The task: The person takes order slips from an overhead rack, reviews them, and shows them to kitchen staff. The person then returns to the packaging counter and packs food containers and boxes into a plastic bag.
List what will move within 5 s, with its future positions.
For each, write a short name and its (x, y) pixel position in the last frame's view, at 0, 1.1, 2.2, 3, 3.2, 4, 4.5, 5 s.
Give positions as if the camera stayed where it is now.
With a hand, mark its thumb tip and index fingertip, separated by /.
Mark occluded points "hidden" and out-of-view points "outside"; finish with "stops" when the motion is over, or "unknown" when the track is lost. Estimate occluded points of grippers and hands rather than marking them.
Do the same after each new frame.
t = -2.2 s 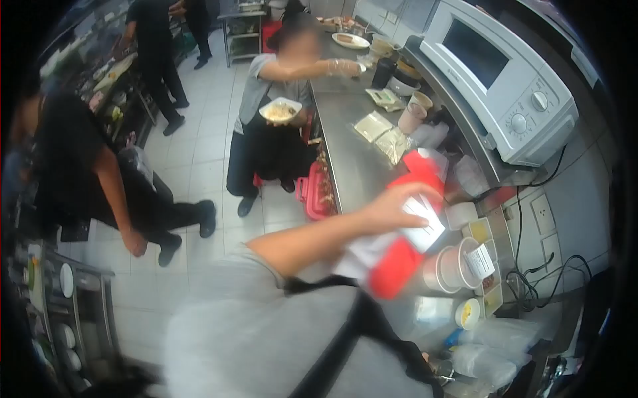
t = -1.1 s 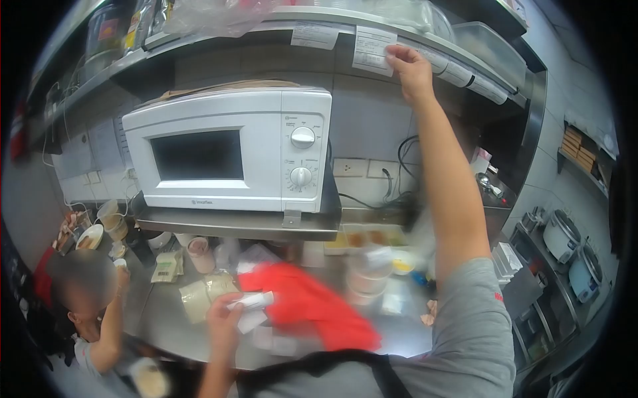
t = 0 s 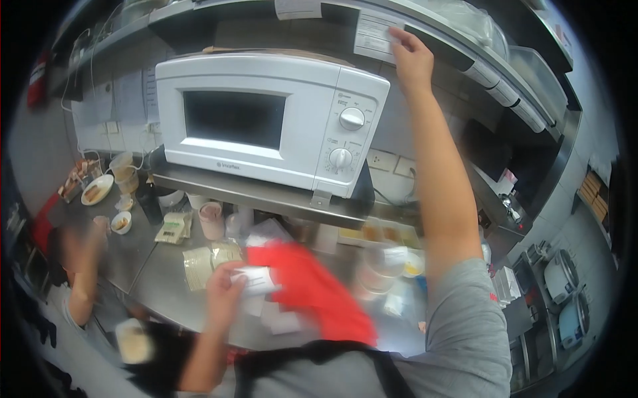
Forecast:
bunch of white order slips: (256, 282) (262, 268) (276, 307) (277, 318) (282, 327) hidden hidden (291, 347)
left hand: (246, 280)/(242, 264) (260, 272)/(251, 249) (269, 316)/(259, 298) (271, 316)/(268, 313) (276, 328)/(273, 322) (278, 349)/(282, 338) (278, 355)/(279, 340) (286, 343)/(290, 332)
right hand: (391, 40)/(391, 28) (303, 303)/(295, 297) (284, 294)/(284, 281) (296, 291)/(296, 291) (270, 291)/(279, 279) (252, 336)/(249, 325) (240, 321)/(225, 317) (259, 279)/(251, 276)

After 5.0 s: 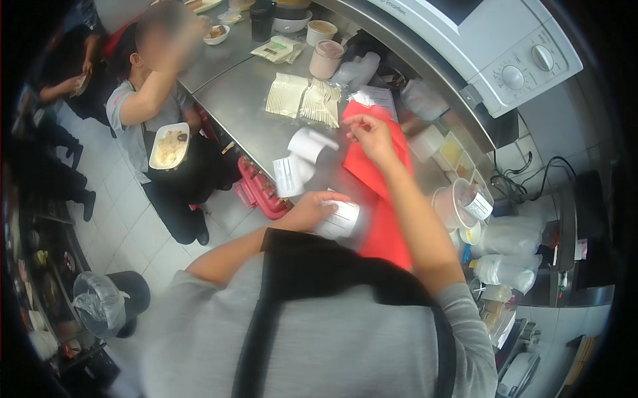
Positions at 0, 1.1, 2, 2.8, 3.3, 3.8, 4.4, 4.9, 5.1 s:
bunch of white order slips: (339, 219) (366, 154) (231, 176) (220, 297) (204, 305) (202, 274) (219, 283) (212, 306) (211, 303)
white printed order slip: hidden hidden hidden (244, 223) (252, 222) (216, 255) hidden hidden hidden
left hand: (337, 211)/(348, 201) (354, 132)/(351, 134) (224, 188)/(218, 177) (237, 300)/(225, 294) (221, 306)/(204, 303) (220, 278)/(207, 274) (219, 288)/(224, 287) (211, 308)/(211, 307) (211, 305)/(212, 304)
right hand: (352, 130)/(346, 122) (383, 158)/(385, 144) unknown

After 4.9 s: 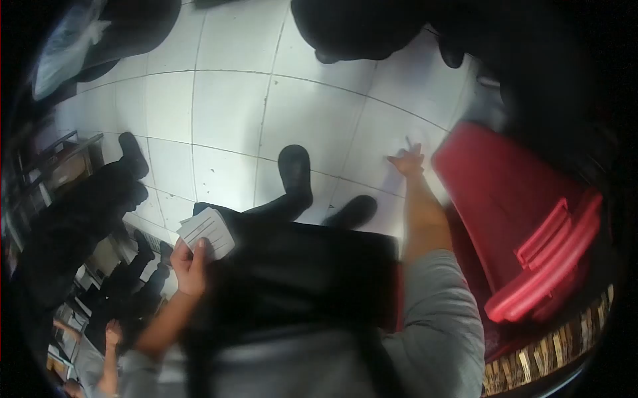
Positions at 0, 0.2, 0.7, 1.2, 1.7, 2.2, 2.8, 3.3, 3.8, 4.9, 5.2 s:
white printed order slip: (412, 142) (389, 136) hidden hidden hidden hidden hidden hidden hidden hidden hidden
right hand: (387, 159)/(400, 152) (383, 144)/(392, 136) unknown

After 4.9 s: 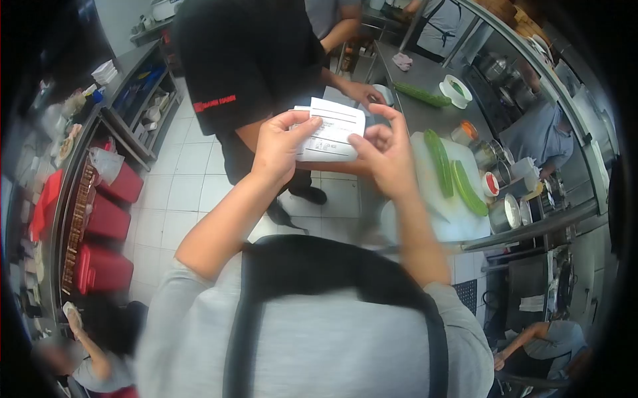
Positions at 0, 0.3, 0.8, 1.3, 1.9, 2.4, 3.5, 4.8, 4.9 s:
bunch of white order slips: (330, 132) (313, 140) (325, 156) (331, 161) (354, 161) (379, 155) (391, 162) outside outside
white printed order slip: hidden (388, 136) (336, 141) (352, 143) (411, 139) (456, 139) hidden hidden hidden
left hand: (317, 120)/(320, 116) (305, 130)/(312, 112) (299, 148)/(295, 130) (302, 156)/(300, 145) (337, 162)/(338, 153) (371, 159)/(369, 140) (391, 160)/(394, 148) outside outside
right hand: (358, 138)/(375, 111) (398, 130)/(394, 123) (346, 146)/(343, 144) (361, 140)/(361, 132) (370, 173)/(370, 169) (466, 150)/(472, 149) (470, 167)/(481, 165) outside outside

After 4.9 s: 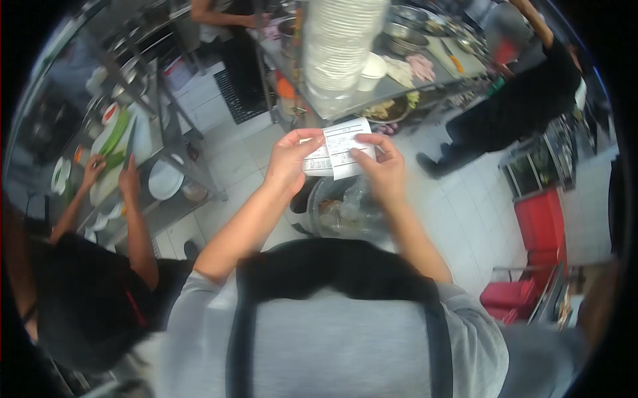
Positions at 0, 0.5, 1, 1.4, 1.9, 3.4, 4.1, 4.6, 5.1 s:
bunch of white order slips: (338, 150) (376, 185) (453, 203) (513, 223) (518, 171) (497, 13) (496, 10) (497, 4) (489, 10)
left hand: (319, 137)/(320, 133) (364, 171)/(355, 148) (444, 192)/(441, 184) (507, 217)/(507, 212) (513, 166)/(512, 161) (469, 40)/(466, 34) (456, 60)/(452, 52) (462, 60)/(456, 52) (469, 60)/(463, 55)
right hand: (355, 153)/(358, 139) (385, 197)/(400, 176) (466, 221)/(478, 203) (522, 224)/(520, 220) (529, 173)/(529, 170) (494, 15)/(493, 13) (493, 11)/(493, 11) (495, 8)/(492, 5) (497, 16)/(492, 8)

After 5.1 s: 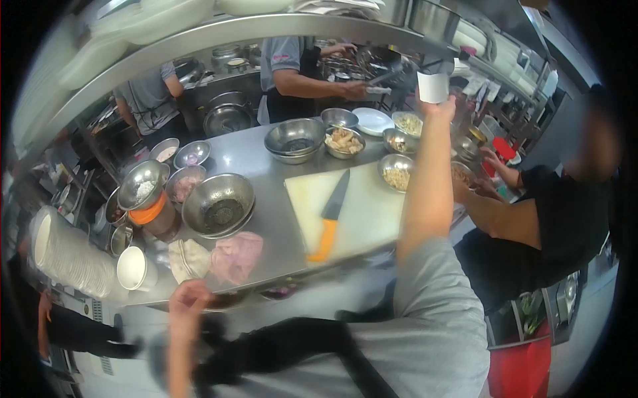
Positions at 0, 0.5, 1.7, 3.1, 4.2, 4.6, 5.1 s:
bunch of white order slips: (433, 88) (347, 150) (329, 144) (459, 80) hidden hidden hidden
left hand: (210, 294)/(206, 280) (353, 161)/(348, 150) (325, 143)/(326, 133) (450, 73)/(447, 60) (386, 159)/(391, 137) (244, 363)/(246, 351) outside
right hand: (452, 95)/(440, 79) (357, 172)/(351, 161) (343, 154)/(356, 141) (463, 83)/(465, 81) (462, 86)/(467, 80) (251, 380)/(234, 378) outside

